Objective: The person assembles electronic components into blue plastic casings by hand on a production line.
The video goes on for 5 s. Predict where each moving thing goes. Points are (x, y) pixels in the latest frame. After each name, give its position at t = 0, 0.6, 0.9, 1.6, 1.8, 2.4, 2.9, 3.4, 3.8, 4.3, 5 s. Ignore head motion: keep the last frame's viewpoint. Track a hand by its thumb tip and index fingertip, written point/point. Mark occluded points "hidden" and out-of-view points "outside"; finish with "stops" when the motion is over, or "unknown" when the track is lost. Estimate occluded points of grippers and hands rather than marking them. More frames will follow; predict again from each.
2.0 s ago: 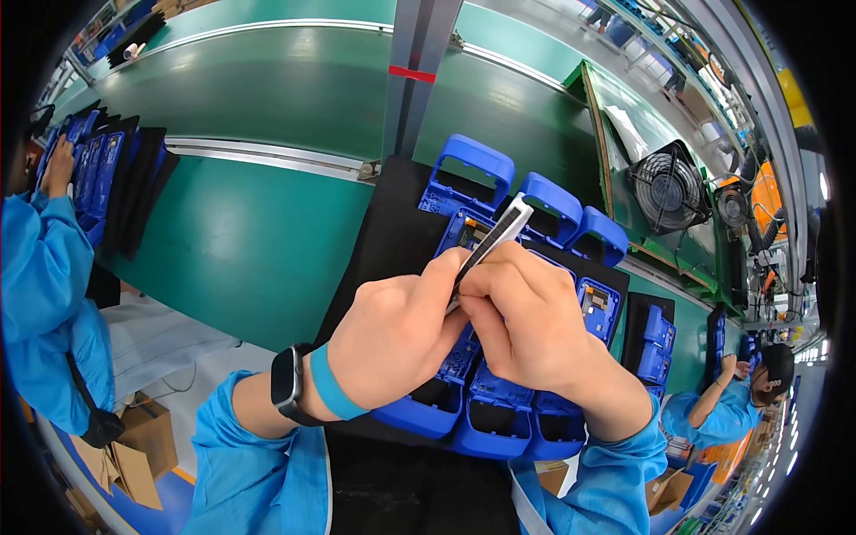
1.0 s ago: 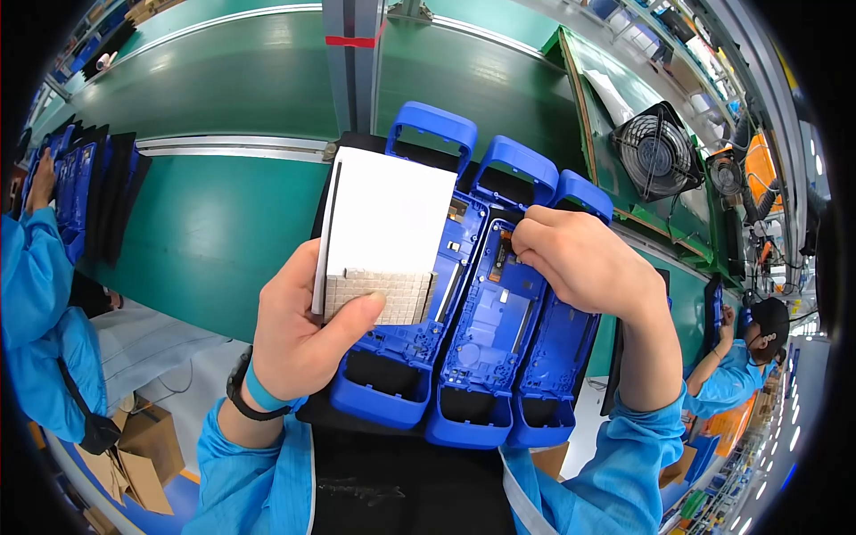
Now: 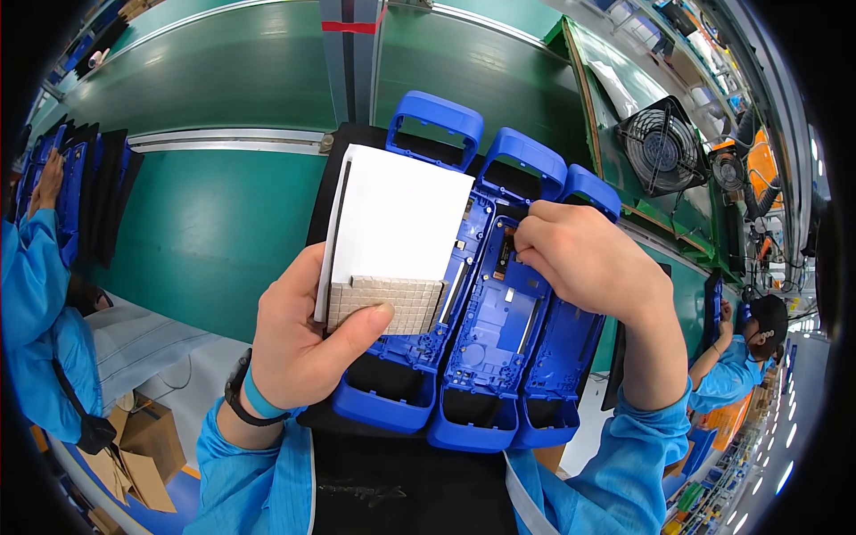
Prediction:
white backing sheets with gray foam pads: (393, 242) (402, 238) (439, 238) (490, 262) (482, 262) (479, 263) (449, 241) (441, 249) (439, 248) (440, 248) hidden
left hand: (382, 313)/(373, 248) (386, 313)/(377, 245) (421, 318)/(416, 236) (465, 347)/(470, 264) (468, 343)/(470, 264) (466, 340)/(474, 254) (430, 317)/(426, 234) (422, 313)/(421, 251) stops
right hand: (531, 257)/(535, 248) (546, 285)/(551, 275) (544, 284)/(548, 274) (493, 309)/(499, 296) (471, 309)/(483, 295) (467, 308)/(478, 294) (579, 278)/(582, 275) (595, 279)/(600, 277) (590, 285)/(595, 278) (588, 287)/(594, 278) (595, 305)/(602, 299)

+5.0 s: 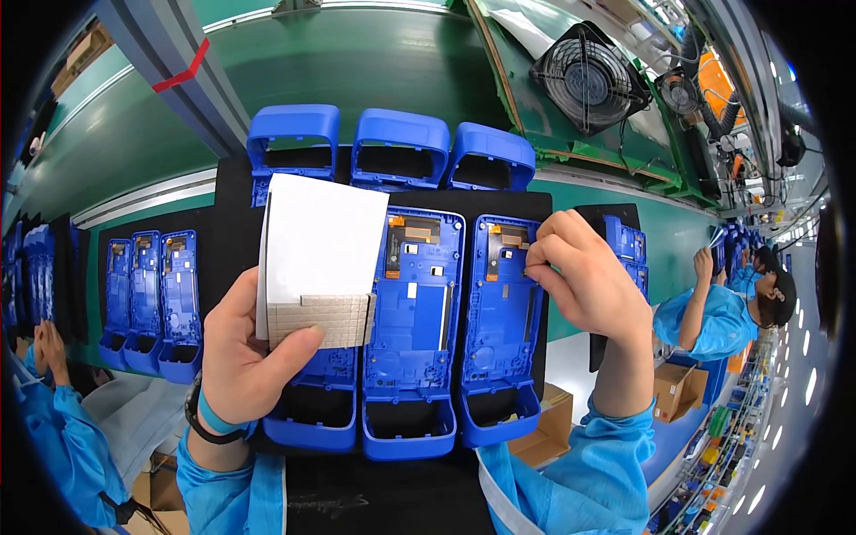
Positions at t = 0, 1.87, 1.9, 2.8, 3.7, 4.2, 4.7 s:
white backing sheets with gray foam pads: hidden (579, 286) (582, 290) (423, 297) (280, 246) (181, 285) (186, 285)
black foam tray with three blue casings: (408, 325) (574, 312) (569, 312) (609, 255) stops
right hand: (535, 274)/(541, 265) (609, 370)/(614, 360) (604, 371)/(609, 361) (590, 289)/(594, 280) (336, 304)/(330, 310) (301, 282)/(297, 281) (300, 277)/(297, 275)

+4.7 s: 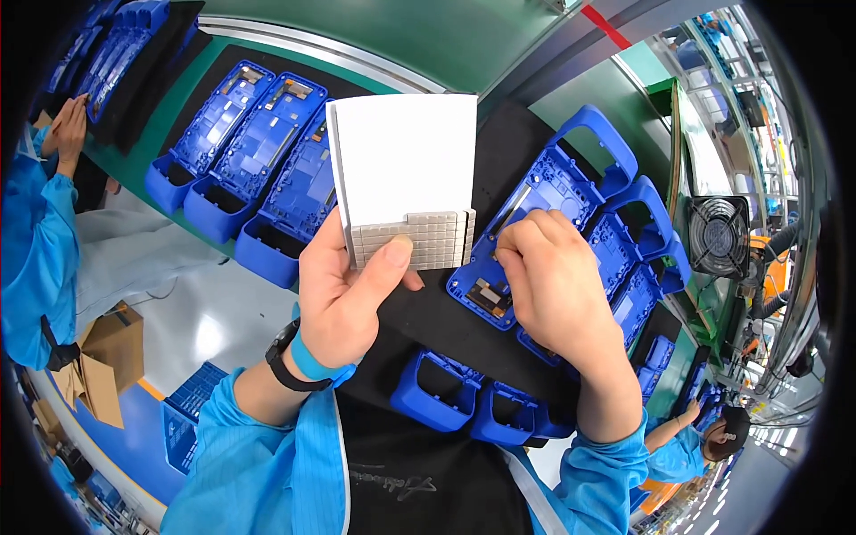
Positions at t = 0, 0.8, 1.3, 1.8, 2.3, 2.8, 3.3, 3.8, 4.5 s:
white backing sheets with gray foam pads: (405, 183) (414, 183) (416, 187) (418, 190) (427, 192) (440, 199) (525, 263) (495, 226) (475, 227)
right hand: (509, 253)/(511, 252) (511, 256)/(512, 254) (517, 262)/(517, 256) (525, 286)/(525, 284) (521, 287)/(518, 284) (525, 286)/(526, 277) (523, 307)/(534, 298) (579, 302)/(581, 302) (565, 308)/(569, 306)

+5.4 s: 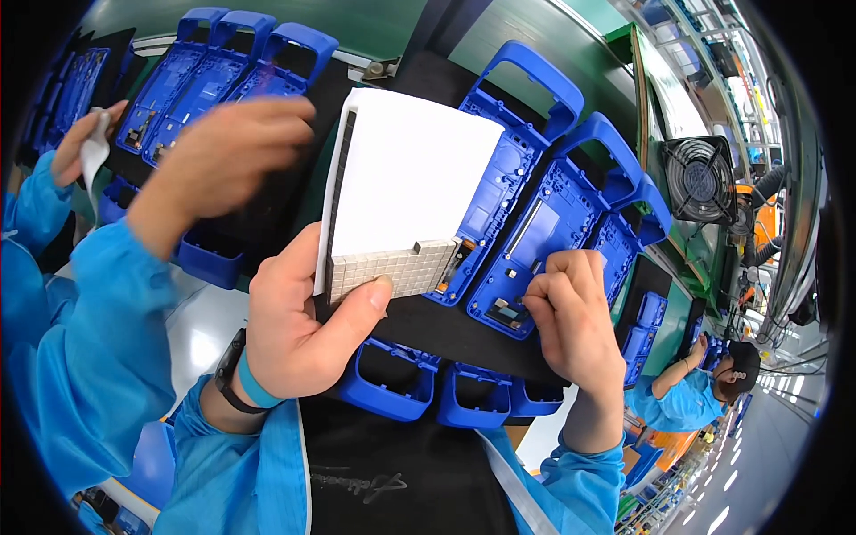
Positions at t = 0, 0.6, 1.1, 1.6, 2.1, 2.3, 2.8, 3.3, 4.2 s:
white backing sheets with gray foam pads: (404, 195) (430, 202) (512, 269) (519, 275) (406, 195) (389, 192) (388, 193) (388, 196) (362, 170)
left hand: (376, 286)/(379, 239) (393, 297)/(400, 244) (470, 348)/(485, 283) (483, 351)/(497, 292) (384, 277)/(383, 226) (372, 273)/(373, 218) (371, 274)/(368, 213) (371, 278)/(368, 218) (344, 258)/(342, 198)
right hand: (534, 299)/(539, 294) (528, 300)/(533, 294) (527, 314)/(537, 307) (522, 306)/(533, 305) (592, 301)/(593, 301) (581, 308)/(582, 307) (578, 311)/(580, 309) (576, 314)/(583, 310) (576, 330)/(584, 326)

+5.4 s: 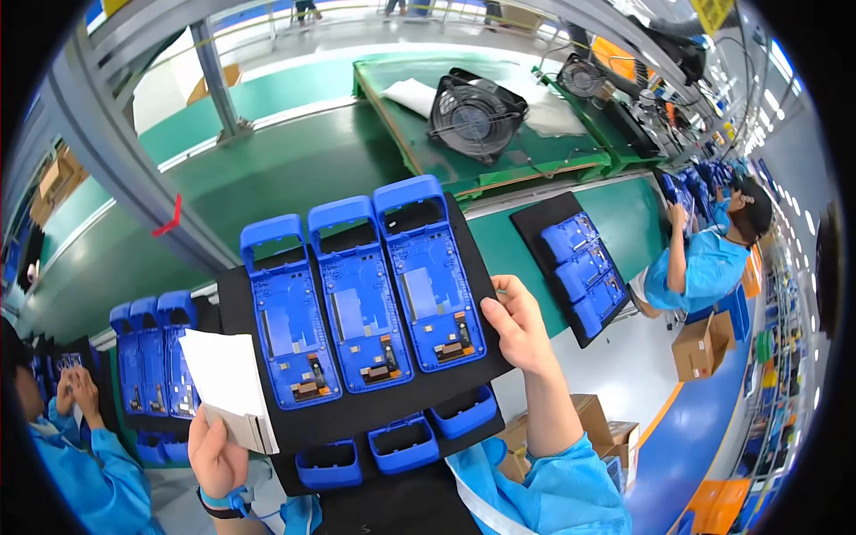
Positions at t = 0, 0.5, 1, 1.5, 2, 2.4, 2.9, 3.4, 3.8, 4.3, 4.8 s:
white backing sheets with gray foam pads: (230, 388) (245, 370) (320, 374) (353, 396) (182, 327) (195, 331) (199, 354) (220, 352) (270, 393) (313, 424) (311, 372)
black foam tray with three blue casings: (364, 314) (369, 318) (409, 318) (448, 296) (566, 343) (551, 345) (563, 284) (572, 278) (585, 244) stops
left hand: (210, 421)/(217, 382) (226, 397)/(241, 365) (291, 391)/(309, 373) (318, 413)/(342, 384) (171, 360)/(180, 337) (182, 364)/(190, 341) (192, 389)/(197, 361) (220, 387)/(227, 370) (267, 431)/(262, 391) (310, 459)/(301, 431) (303, 416)/(305, 390)
right hand: (484, 299)/(478, 287) (483, 306)/(476, 285) (489, 369)/(490, 315) (519, 355)/(514, 309) (595, 398)/(604, 361) (577, 393)/(579, 364) (626, 292)/(631, 290) (576, 333)/(570, 335) (610, 292)/(610, 291) (417, 462)/(412, 430) (356, 396)/(341, 386)

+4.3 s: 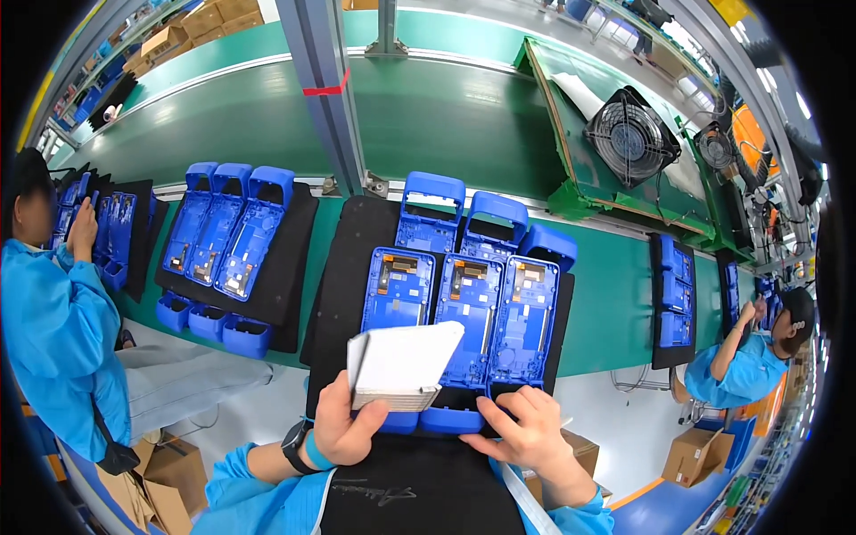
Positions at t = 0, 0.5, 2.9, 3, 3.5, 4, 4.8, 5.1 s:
white backing sheets with gray foam pads: (400, 365) (433, 312) (328, 286) (327, 286) (336, 279) (343, 277) (380, 286) (334, 269)
left hand: (380, 400)/(382, 367) (406, 356)/(413, 329) (316, 329)/(321, 306) (316, 330)/(321, 307) (323, 328)/(328, 302) (332, 324)/(338, 300) (369, 338)/(367, 303) (333, 319)/(317, 288)
right hand: (468, 437)/(483, 405) (470, 355)/(471, 340) (427, 275)/(426, 269) (427, 277)/(427, 273) (439, 290)/(437, 283) (438, 292)/(434, 283) (429, 312)/(427, 310) (482, 283)/(482, 281)

